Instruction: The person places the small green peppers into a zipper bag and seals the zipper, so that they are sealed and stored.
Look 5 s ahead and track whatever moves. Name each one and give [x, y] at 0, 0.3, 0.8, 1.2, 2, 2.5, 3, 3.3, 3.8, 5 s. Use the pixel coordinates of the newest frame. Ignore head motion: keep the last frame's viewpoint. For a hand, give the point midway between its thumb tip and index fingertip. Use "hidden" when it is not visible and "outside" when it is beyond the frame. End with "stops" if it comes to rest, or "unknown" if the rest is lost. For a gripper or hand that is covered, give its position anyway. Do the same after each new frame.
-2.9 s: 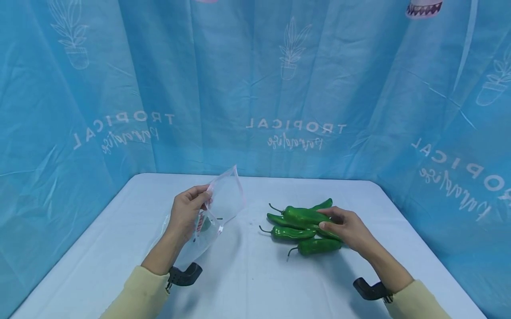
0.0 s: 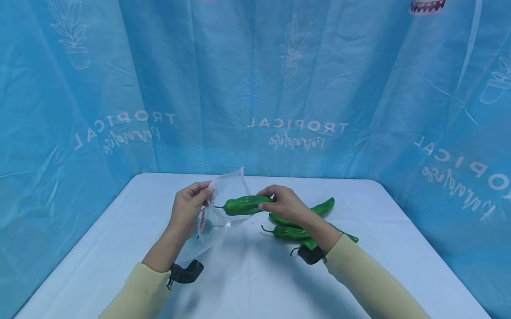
green pepper: [248, 206] [245, 209] [212, 221] [200, 227] stops
thick green pepper: [309, 245] [309, 245] [309, 245] [309, 245] [309, 245] [309, 245] [309, 245] [321, 248] [322, 251] [325, 256]
right hand: [252, 202] [248, 201] [250, 200] [264, 203] [299, 214] [315, 225] [317, 234] [318, 237] [325, 241] [326, 251]

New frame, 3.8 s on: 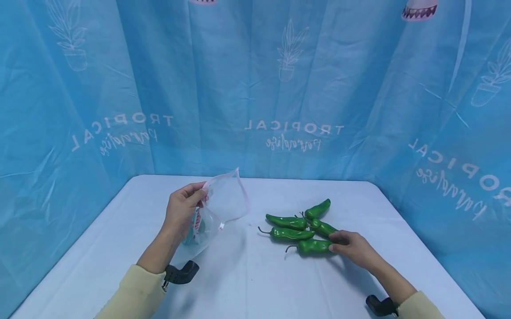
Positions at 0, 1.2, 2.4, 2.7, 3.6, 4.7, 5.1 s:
thick green pepper: [317, 247] [319, 253] [310, 235] [304, 229] [286, 207] [248, 199] [242, 200]
right hand: [321, 242] [323, 251] [312, 236] [307, 229] [291, 210] [256, 203] [248, 203]

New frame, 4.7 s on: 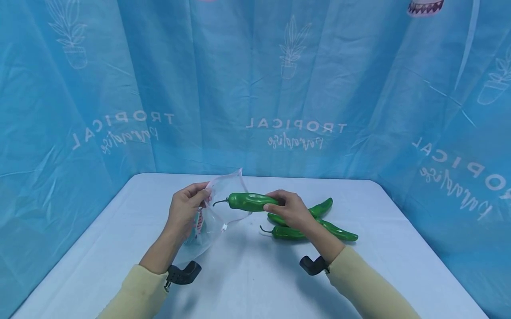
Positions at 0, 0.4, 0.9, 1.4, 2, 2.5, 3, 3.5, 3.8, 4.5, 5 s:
thick green pepper: [252, 202] [244, 202] [238, 203] [236, 212] [229, 214] stops
right hand: [258, 203] [250, 202] [244, 202] [240, 202] [251, 202] [273, 208] [295, 213] [325, 217] [331, 220] [336, 229] [337, 234]

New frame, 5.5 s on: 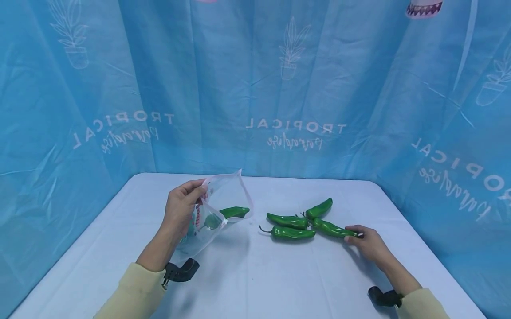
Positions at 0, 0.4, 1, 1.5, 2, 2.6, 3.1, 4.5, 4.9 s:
long green pepper: [335, 230] [338, 230] [338, 228] [326, 222] [308, 215] [286, 209] [269, 204] [237, 202] [234, 201]
right hand: [338, 233] [342, 231] [343, 228] [332, 222] [316, 216] [295, 210] [278, 203] [245, 198] [239, 197]

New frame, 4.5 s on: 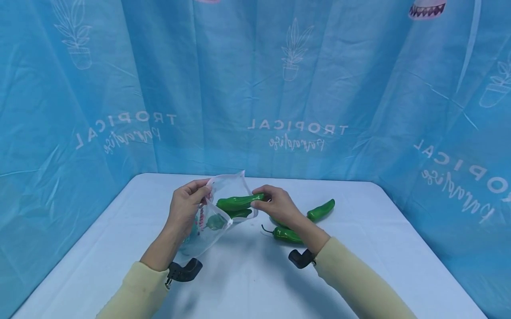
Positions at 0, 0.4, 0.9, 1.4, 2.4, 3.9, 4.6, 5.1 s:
long green pepper: [240, 203] [237, 203] [232, 205] [214, 216] [210, 218] stops
right hand: [247, 199] [241, 198] [233, 198] [243, 199] [287, 217] [300, 237] stops

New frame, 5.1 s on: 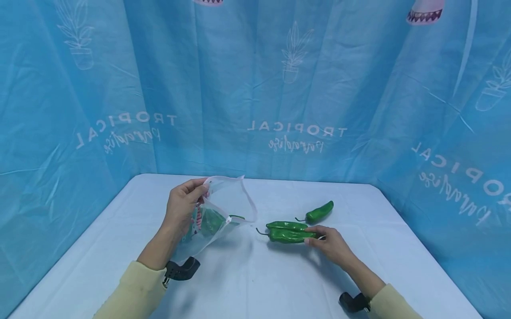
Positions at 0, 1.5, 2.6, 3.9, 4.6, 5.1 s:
slender green pepper: [290, 237] [276, 207] [246, 212] [224, 223] stops
right hand: [298, 235] [285, 207] [252, 205] [272, 211] [291, 217] [294, 223]

